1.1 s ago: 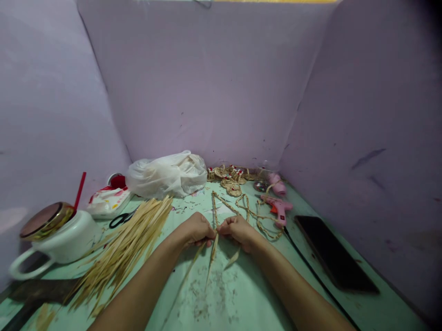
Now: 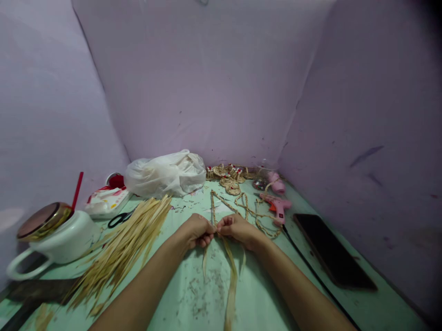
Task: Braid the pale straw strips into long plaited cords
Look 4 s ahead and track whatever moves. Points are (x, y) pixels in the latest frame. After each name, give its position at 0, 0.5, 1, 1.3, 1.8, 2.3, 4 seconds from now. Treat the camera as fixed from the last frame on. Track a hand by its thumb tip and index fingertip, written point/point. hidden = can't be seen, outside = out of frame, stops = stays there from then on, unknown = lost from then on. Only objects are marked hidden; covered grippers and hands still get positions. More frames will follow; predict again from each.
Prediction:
right hand: (219, 233)/(219, 232) (219, 236)/(220, 239) (219, 229)/(222, 236) (216, 234)/(215, 233) (217, 234)/(218, 234) (221, 237)/(220, 234) (226, 230)/(228, 234)

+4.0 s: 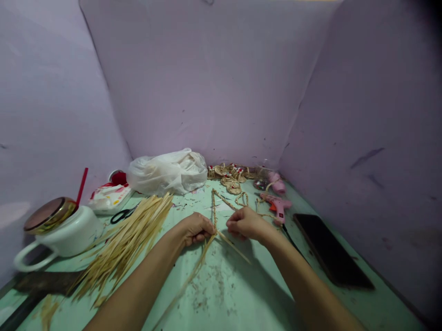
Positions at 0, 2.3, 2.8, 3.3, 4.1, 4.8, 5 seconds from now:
plaited straw cord with loose ends: hidden (226, 242) hidden hidden (215, 224) stops
thin pale straw strip: hidden hidden hidden (224, 216) (245, 248) (247, 247) (241, 245)
right hand: (227, 228)/(229, 232) (171, 208)/(171, 207) (171, 206)/(170, 207) (190, 182)/(190, 182) (223, 231)/(221, 232) (222, 236)/(222, 235) (222, 236)/(220, 237)

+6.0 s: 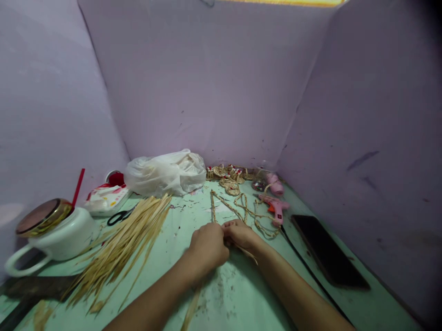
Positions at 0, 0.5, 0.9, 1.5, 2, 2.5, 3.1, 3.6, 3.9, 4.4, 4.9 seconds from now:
plaited straw cord with loose ends: (214, 221) (215, 225) (214, 226) (216, 222) (217, 223) (215, 224) (214, 225) (211, 218) (213, 225) (214, 226) (214, 230)
left hand: (220, 249)/(220, 244) (216, 233)/(219, 238) (212, 238)/(212, 240) (215, 232)/(215, 234) (217, 233)/(218, 236) (217, 233)/(213, 237) (210, 236)/(212, 238) (214, 250)/(217, 246) unknown
right hand: (222, 238)/(222, 239) (222, 236)/(223, 239) (221, 238)/(218, 239) (223, 235)/(221, 231) (223, 237)/(222, 229) (220, 236)/(220, 233) (217, 235)/(219, 237) (217, 240)/(218, 238) (218, 239)/(217, 238) (217, 236)/(220, 239) (220, 239)/(218, 242)

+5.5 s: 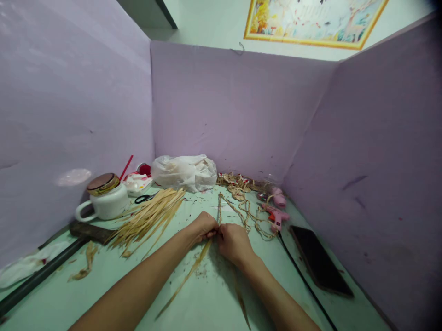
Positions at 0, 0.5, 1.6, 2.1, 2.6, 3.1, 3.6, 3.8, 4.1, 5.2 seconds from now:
left hand: (218, 231)/(215, 232) (218, 231)/(218, 231) (219, 226)/(219, 230) (220, 232)/(218, 232) (223, 233)/(219, 231) (219, 230)/(213, 228) (213, 233)/(214, 234) (197, 214)/(198, 216) (173, 204)/(172, 205) (194, 229)/(197, 229)
right hand: (220, 237)/(219, 240) (220, 229)/(219, 230) (222, 228)/(225, 232) (223, 233)/(223, 232) (225, 237)/(224, 241) (224, 226)/(224, 225) (220, 230)/(221, 232) stops

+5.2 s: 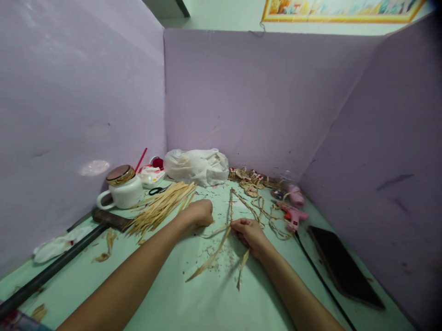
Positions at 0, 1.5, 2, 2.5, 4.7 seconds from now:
long pale straw strip: hidden (232, 271) (248, 273) hidden hidden
left hand: (206, 222)/(208, 222) (227, 229)/(230, 232) (231, 230)/(231, 231) (230, 228)/(232, 231) (226, 229)/(224, 229)
right hand: (231, 225)/(232, 227) (231, 225)/(233, 227) (232, 225)/(231, 227) (231, 225)/(232, 229) (228, 229)/(224, 235)

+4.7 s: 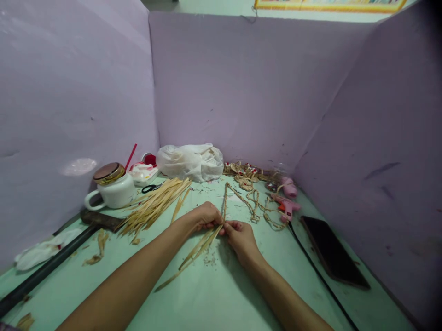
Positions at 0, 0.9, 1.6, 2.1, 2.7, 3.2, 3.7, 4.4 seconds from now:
left hand: (221, 223)/(220, 224) (221, 221)/(217, 221) (223, 223)/(218, 222) (220, 221)/(216, 221) (220, 222)/(221, 223) (224, 232)/(226, 229) (222, 220)/(223, 221) (224, 225)/(224, 228)
right hand: (223, 223)/(220, 230) (238, 256)/(243, 259) (237, 263)/(244, 265) (241, 243)/(245, 245) (223, 222)/(224, 226) stops

